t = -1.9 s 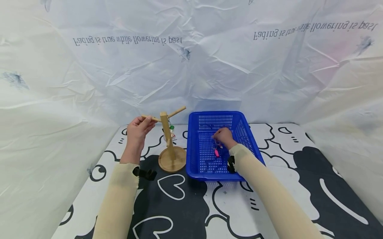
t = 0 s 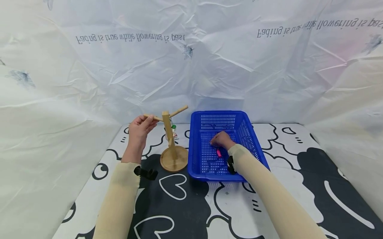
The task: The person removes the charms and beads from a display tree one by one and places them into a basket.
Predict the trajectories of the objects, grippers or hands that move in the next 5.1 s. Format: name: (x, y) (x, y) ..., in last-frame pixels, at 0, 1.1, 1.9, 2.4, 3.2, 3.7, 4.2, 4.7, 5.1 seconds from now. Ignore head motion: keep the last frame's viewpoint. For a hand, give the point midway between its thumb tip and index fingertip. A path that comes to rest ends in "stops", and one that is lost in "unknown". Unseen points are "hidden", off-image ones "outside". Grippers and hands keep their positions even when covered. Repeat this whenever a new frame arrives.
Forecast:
left hand: (152, 116) (153, 116) (153, 116) (152, 111) (152, 112) (154, 111) (163, 109) (169, 109) (162, 108)
right hand: (212, 144) (212, 146) (212, 141) (203, 116) (184, 104) (184, 110) (176, 124) (166, 129) (164, 128)

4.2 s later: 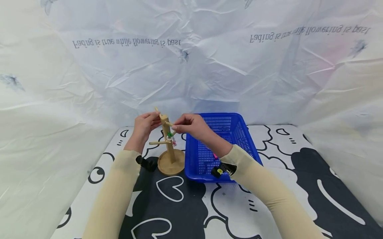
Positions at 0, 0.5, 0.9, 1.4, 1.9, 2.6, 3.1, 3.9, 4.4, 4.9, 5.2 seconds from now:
left hand: (160, 112) (166, 112) (159, 111) (148, 126) (154, 134) stops
right hand: (174, 126) (164, 132) (162, 130) (162, 129) (162, 129) (167, 123) (169, 123) (167, 124) (167, 125) stops

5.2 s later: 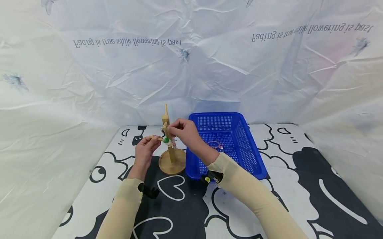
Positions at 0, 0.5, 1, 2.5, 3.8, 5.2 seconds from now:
green and white charm keychain: (166, 140) (166, 142) (168, 143) (196, 138) (205, 152) (208, 152)
right hand: (168, 130) (167, 131) (168, 132) (196, 128) (208, 146) (215, 144)

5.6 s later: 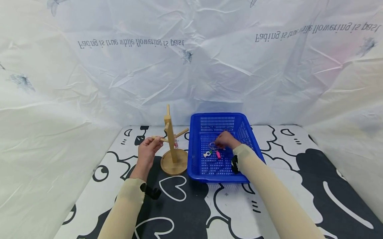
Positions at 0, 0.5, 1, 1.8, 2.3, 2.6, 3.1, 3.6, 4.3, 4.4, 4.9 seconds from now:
left hand: (159, 138) (159, 138) (159, 139) (159, 138) (159, 138) (159, 138) (159, 139) (159, 138) (159, 137) (160, 135) (166, 132)
right hand: (218, 145) (219, 146) (219, 148) (218, 148) (220, 144) (219, 139) (207, 130) (190, 128) (187, 133) (186, 134) (178, 145)

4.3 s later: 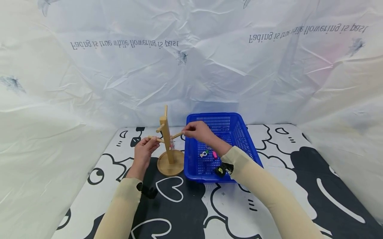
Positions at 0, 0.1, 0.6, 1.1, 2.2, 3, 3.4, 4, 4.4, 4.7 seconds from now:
left hand: (155, 138) (156, 137) (162, 133) (165, 134) (156, 130) (149, 122) stops
right hand: (183, 133) (182, 135) (174, 146) (168, 151) (165, 151) (164, 151) (164, 150) (169, 139) (172, 141) (171, 143)

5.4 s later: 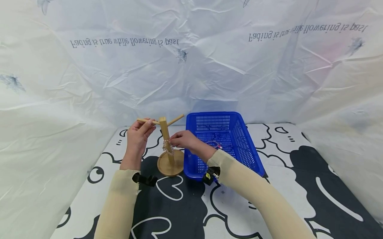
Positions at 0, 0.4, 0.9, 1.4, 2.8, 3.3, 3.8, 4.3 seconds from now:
pale pink bead bracelet: (168, 147) (168, 147) (168, 147) (167, 149) (168, 156) (179, 158) (199, 145) (197, 140)
left hand: (150, 119) (150, 119) (150, 119) (150, 119) (149, 120) (151, 124) (151, 124) (148, 112)
right hand: (169, 142) (169, 143) (168, 144) (168, 145) (167, 149) (178, 151) (197, 139) (200, 136)

